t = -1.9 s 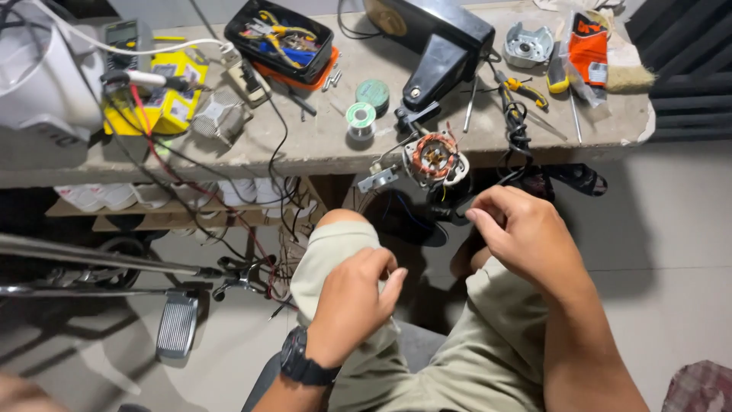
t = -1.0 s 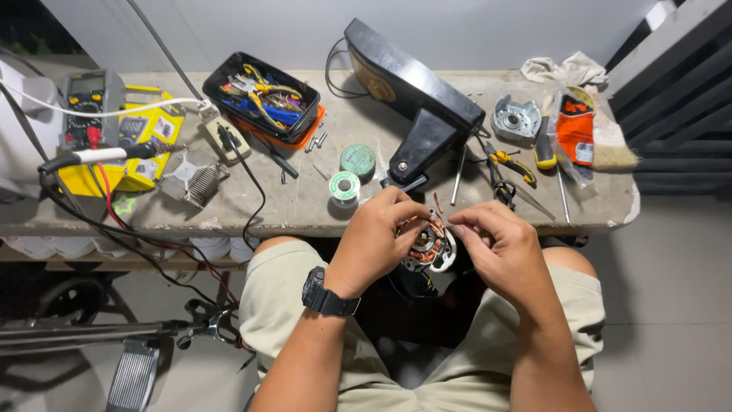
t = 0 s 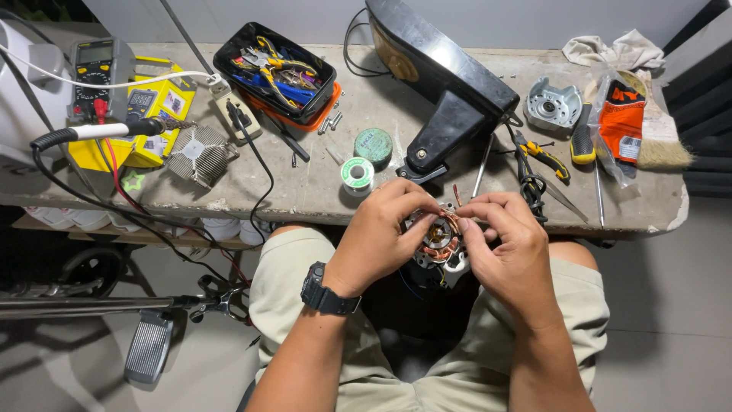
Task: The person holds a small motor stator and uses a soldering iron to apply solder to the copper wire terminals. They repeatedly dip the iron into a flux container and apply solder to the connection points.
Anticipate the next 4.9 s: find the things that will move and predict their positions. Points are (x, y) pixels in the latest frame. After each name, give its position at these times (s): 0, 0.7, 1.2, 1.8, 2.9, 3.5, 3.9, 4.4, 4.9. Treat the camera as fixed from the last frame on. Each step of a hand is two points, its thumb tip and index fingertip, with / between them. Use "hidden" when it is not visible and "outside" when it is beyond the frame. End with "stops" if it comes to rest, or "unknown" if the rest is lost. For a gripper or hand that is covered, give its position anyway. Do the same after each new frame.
motor stator with copper windings: (439, 238) (438, 240) (437, 241) (434, 240) (425, 228) (424, 225) stops
left hand: (433, 216)/(440, 210) (431, 217)/(434, 215) (436, 220)/(444, 212) (430, 219)/(433, 216) (436, 214)/(431, 211) (427, 207)/(425, 203) (425, 200)/(420, 199) (428, 199)/(425, 197) (418, 202)/(422, 197)
right hand: (462, 217)/(457, 213) (452, 212)/(449, 208) (451, 211)/(450, 207) (449, 211)/(447, 204) (455, 202)/(451, 194) stops

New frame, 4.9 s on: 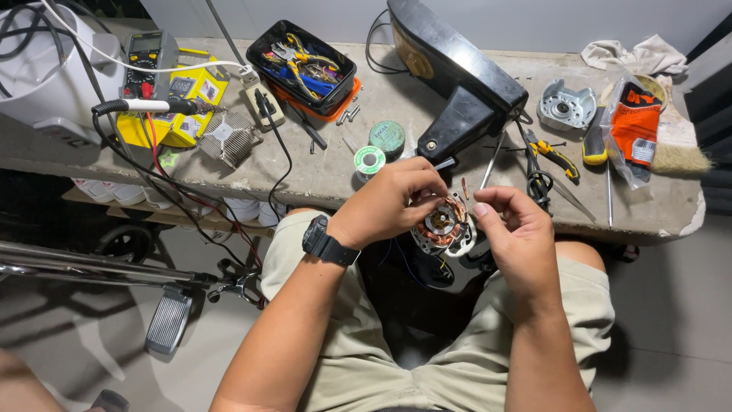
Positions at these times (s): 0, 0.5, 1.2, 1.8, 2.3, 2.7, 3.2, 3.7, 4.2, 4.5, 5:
motor stator with copper windings: (443, 222) (445, 226) (445, 225) (444, 226) (442, 229) (441, 235) (431, 245) (427, 252) stops
left hand: (441, 201)/(445, 196) (447, 197)/(450, 195) (452, 193)/(454, 195) (447, 200)/(454, 201) (445, 209)/(452, 205) (438, 213)/(440, 213) (423, 224)/(425, 226) (420, 228)/(417, 235) (425, 224)/(430, 228) (424, 224)/(428, 228) (426, 228)/(436, 224)
right hand: (477, 204)/(476, 193) (476, 205)/(474, 196) (469, 208)/(467, 201) (471, 210)/(462, 203) (469, 214)/(458, 204) (486, 218)/(474, 207) (464, 225)/(456, 219) (452, 230)/(438, 223) (454, 237)/(445, 236) (454, 239)/(446, 239) (493, 227)/(483, 214)

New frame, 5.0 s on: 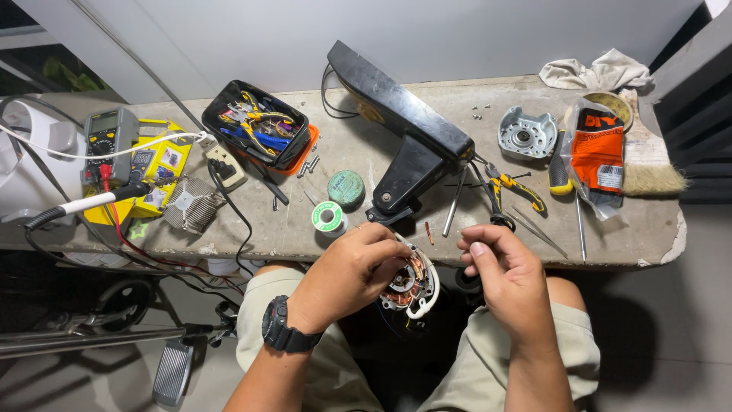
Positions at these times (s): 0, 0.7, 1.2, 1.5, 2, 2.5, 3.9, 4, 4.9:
motor stator with copper windings: (408, 283) (411, 285) (411, 286) (410, 287) (408, 281) (407, 274) (414, 273) (414, 272) (424, 280)
left hand: (401, 258)/(411, 253) (398, 262)/(416, 260) (401, 261)/(413, 259) (398, 261)/(412, 261) (397, 255)/(412, 255) (398, 249)/(408, 248) (408, 268)/(410, 265) (409, 268)/(410, 265) (418, 266)/(418, 265)
right hand: (475, 246)/(464, 234) (439, 264)/(419, 260) (438, 264)/(417, 264) (439, 263)/(423, 269) (448, 259)/(429, 246) (440, 254)/(415, 247) (438, 255)/(433, 256) stops

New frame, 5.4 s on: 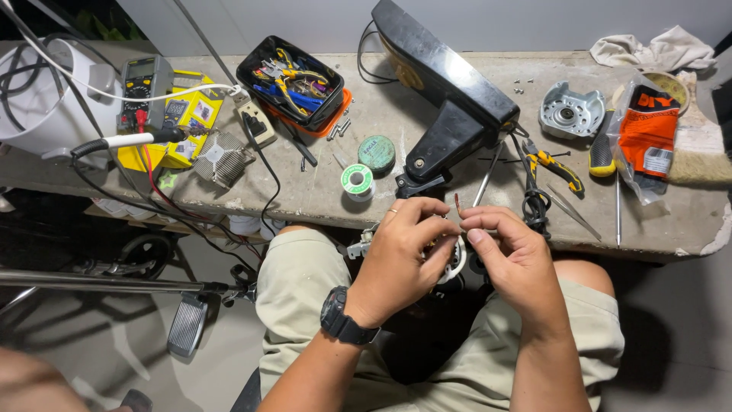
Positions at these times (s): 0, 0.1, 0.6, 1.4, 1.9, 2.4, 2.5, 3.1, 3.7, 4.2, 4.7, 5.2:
motor stator with copper windings: (446, 252) (445, 251) (449, 252) (449, 255) (450, 255) (451, 258) (451, 258) (452, 254) (448, 251) (429, 252) stops
left hand: (450, 236)/(456, 232) (446, 237)/(450, 234) (444, 238)/(451, 236) (443, 241)/(450, 239) (444, 240)/(451, 238) (447, 241)/(452, 240) (447, 241)/(453, 240) (446, 238)/(453, 236) (444, 234)/(454, 224) (397, 245)/(401, 230) (410, 253)/(419, 242) (415, 240)/(429, 233)
right hand: (470, 228)/(461, 225) (468, 228)/(461, 225) (468, 230)/(462, 228) (470, 234)/(457, 229) (472, 232)/(457, 233) (470, 226)/(455, 233) (471, 227)/(456, 233) (472, 225)/(463, 225) (484, 215)/(469, 216) (490, 216)/(480, 213) (473, 227)/(449, 213) (463, 229)/(446, 218)

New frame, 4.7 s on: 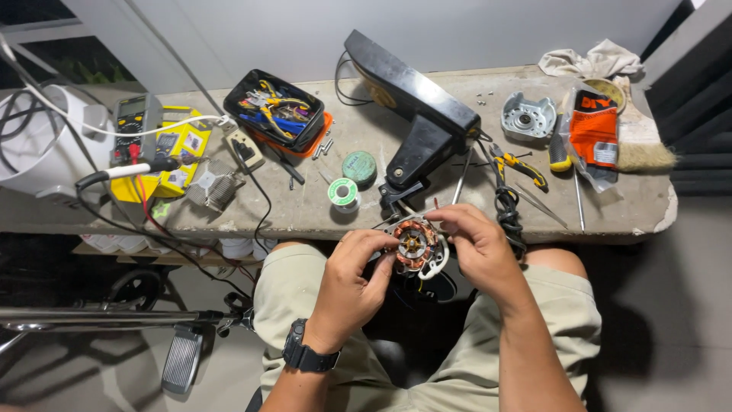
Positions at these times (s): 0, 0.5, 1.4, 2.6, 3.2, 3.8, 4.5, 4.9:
motor stator with copper windings: (416, 246) (420, 245) (421, 247) (414, 251) (409, 250) (395, 244) (400, 240) (442, 247)
left hand: (393, 251)/(400, 240) (397, 239)/(408, 231) (404, 239)/(415, 229) (399, 239)/(410, 230) (393, 239)/(405, 230) (379, 241)/(378, 231) (359, 248)/(353, 235) (341, 238)/(342, 235)
right hand: (450, 225)/(426, 213) (441, 227)/(424, 219) (433, 230)/(428, 220) (439, 224)/(431, 233) (443, 222)/(433, 229) (457, 209)/(445, 212) (428, 245)/(418, 245) (387, 287)/(377, 284)

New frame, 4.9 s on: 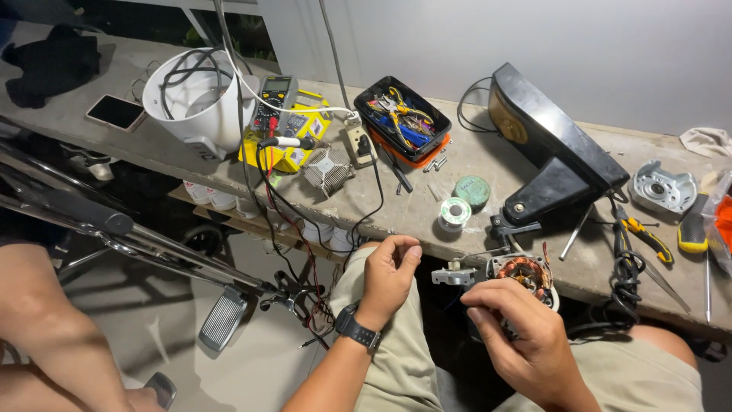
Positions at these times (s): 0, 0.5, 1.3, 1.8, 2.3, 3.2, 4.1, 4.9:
green-labeled solder spool: (454, 214) (454, 214) (479, 220) (494, 159) (495, 156) (494, 147) stops
round green flux lid: (472, 190) (472, 190) (472, 190) (472, 190) (472, 190) (486, 187) (481, 167) (486, 187)
small round flux container: (472, 200) (472, 200) (472, 200) (472, 200) (472, 200) (487, 188) (443, 194) (425, 199)
left hand: (417, 249)/(418, 245) (377, 238)/(384, 253) (471, 248)/(460, 214) (465, 242)/(451, 214) (461, 236)/(462, 220) (465, 171)/(462, 166) (456, 224)/(438, 183) (432, 216)/(423, 205)
right hand: (474, 309)/(465, 303) (435, 326)/(427, 325) (477, 222)/(475, 206) (481, 172)/(483, 149) (485, 192)/(486, 169) (484, 214)/(480, 182) (473, 193)/(476, 153) (410, 178)/(426, 182)

